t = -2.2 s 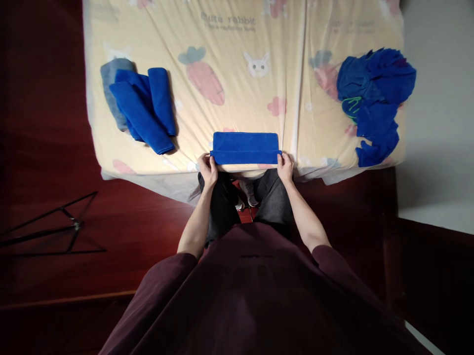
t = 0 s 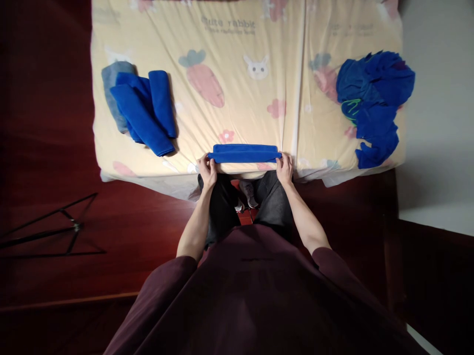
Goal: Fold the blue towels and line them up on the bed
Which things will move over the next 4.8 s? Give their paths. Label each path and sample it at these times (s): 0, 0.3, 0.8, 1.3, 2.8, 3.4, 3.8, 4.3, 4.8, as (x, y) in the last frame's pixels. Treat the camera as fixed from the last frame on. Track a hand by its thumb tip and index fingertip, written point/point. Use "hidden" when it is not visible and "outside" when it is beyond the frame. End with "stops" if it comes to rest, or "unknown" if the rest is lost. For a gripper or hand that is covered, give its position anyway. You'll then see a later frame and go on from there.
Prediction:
blue towel: (245, 153) (245, 158) (245, 159) (245, 156) (205, 116) (175, 113) (179, 114) (177, 112) (175, 102)
right hand: (277, 158)/(278, 152) (278, 157)/(279, 154) (279, 156)/(277, 158) (279, 157)/(276, 159) (193, 145)/(197, 123) (164, 138)/(165, 120) (169, 136)/(170, 120) (170, 135)/(171, 118) (166, 139)/(177, 111)

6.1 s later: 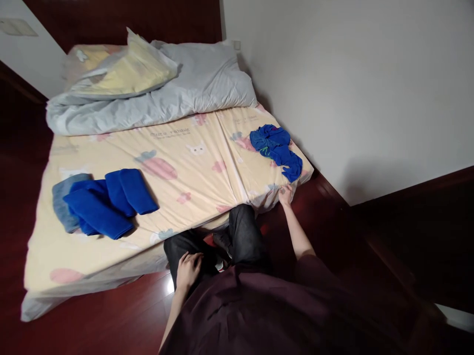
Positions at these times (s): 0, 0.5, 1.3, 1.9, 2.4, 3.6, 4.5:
blue towel with white tag: (290, 163) (290, 163) (254, 186) (239, 207) (239, 218) (133, 327) (199, 237)
left hand: (202, 257)/(206, 258) (206, 260)/(210, 260) (227, 222)/(225, 207) (202, 248)/(202, 244) (209, 263)/(206, 260) outside (2, 301)/(3, 305)
right hand: (281, 190)/(280, 186) (287, 186)/(290, 180) (227, 213)/(224, 212) (227, 233)/(227, 234) (212, 257)/(208, 258) (269, 258)/(274, 256) (295, 193)/(303, 187)

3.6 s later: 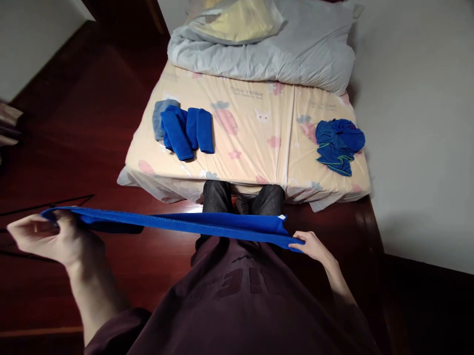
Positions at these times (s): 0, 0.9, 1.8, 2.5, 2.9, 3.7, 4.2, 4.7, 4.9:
blue towel with white tag: (185, 224) (249, 190) (267, 194) (277, 118) (270, 149) (267, 155) stops
left hand: (73, 199)/(40, 220) (131, 160)/(128, 163) (171, 160)/(166, 160) (194, 107)/(190, 111) (212, 156)/(211, 158) (218, 162)/(219, 161) (208, 149)/(211, 146) (208, 156)/(207, 153) (215, 176)/(215, 172)
right hand: (289, 244)/(293, 245) (355, 201)/(364, 200) (358, 188)/(360, 188) (354, 145)/(356, 143) (323, 172)/(323, 170) (317, 183)/(313, 181) (310, 182)/(312, 178) stops

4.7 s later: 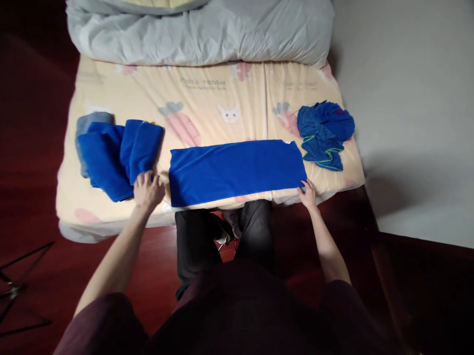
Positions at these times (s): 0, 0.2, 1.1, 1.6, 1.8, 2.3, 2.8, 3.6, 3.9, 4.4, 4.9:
left hand: (165, 186)/(164, 180) (182, 207)/(181, 201) (160, 195)/(171, 192) (170, 153)/(171, 151) (164, 148)/(164, 147) (189, 157)/(181, 148) (206, 165)/(196, 151) (187, 177)/(176, 167) (180, 204)/(169, 194) (181, 215)/(170, 201) (192, 236)/(179, 230)
right hand: (299, 188)/(300, 181) (300, 190)/(297, 182) (298, 177)/(292, 174) (286, 144)/(286, 143) (289, 138)/(290, 139) (272, 150)/(273, 142) (248, 160)/(247, 145) (271, 159)/(275, 149) (283, 180)/(287, 169) (286, 185)/(292, 176) (285, 197)/(294, 187)

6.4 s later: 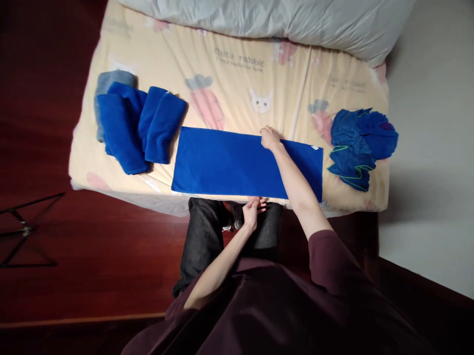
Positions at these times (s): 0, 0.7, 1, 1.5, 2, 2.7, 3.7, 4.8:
blue towel with white tag: (248, 165) (249, 164) (252, 165) (257, 167) (261, 159) (286, 175) (286, 218) (257, 132)
left hand: (260, 196)/(261, 198) (258, 193)/(263, 191) (258, 196)/(262, 196) (237, 200)/(242, 205) (122, 99)/(151, 121) (129, 24)/(83, 24) (140, 148)/(134, 119) (190, 140)/(185, 133)

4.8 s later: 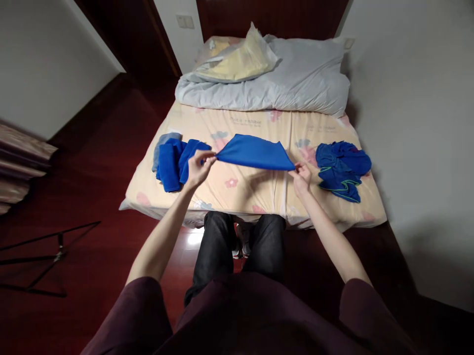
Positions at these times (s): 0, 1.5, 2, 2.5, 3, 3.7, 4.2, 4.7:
blue towel with white tag: (255, 153) (252, 186) (252, 186) (252, 189) (251, 186) (250, 182) stops
left hand: (217, 158)/(214, 155) (228, 211)/(221, 208) (233, 183)/(225, 180) (233, 163)/(234, 161) (229, 160)/(230, 160) (233, 156)/(232, 152) (242, 162)/(239, 154) (250, 175)/(248, 166)
right hand: (287, 170)/(295, 167) (274, 209)/(283, 208) (269, 182)/(278, 181) (269, 163)/(270, 165) (268, 159)/(269, 162) (268, 161)/(271, 159) (264, 162)/(269, 155) (255, 173)/(259, 165)

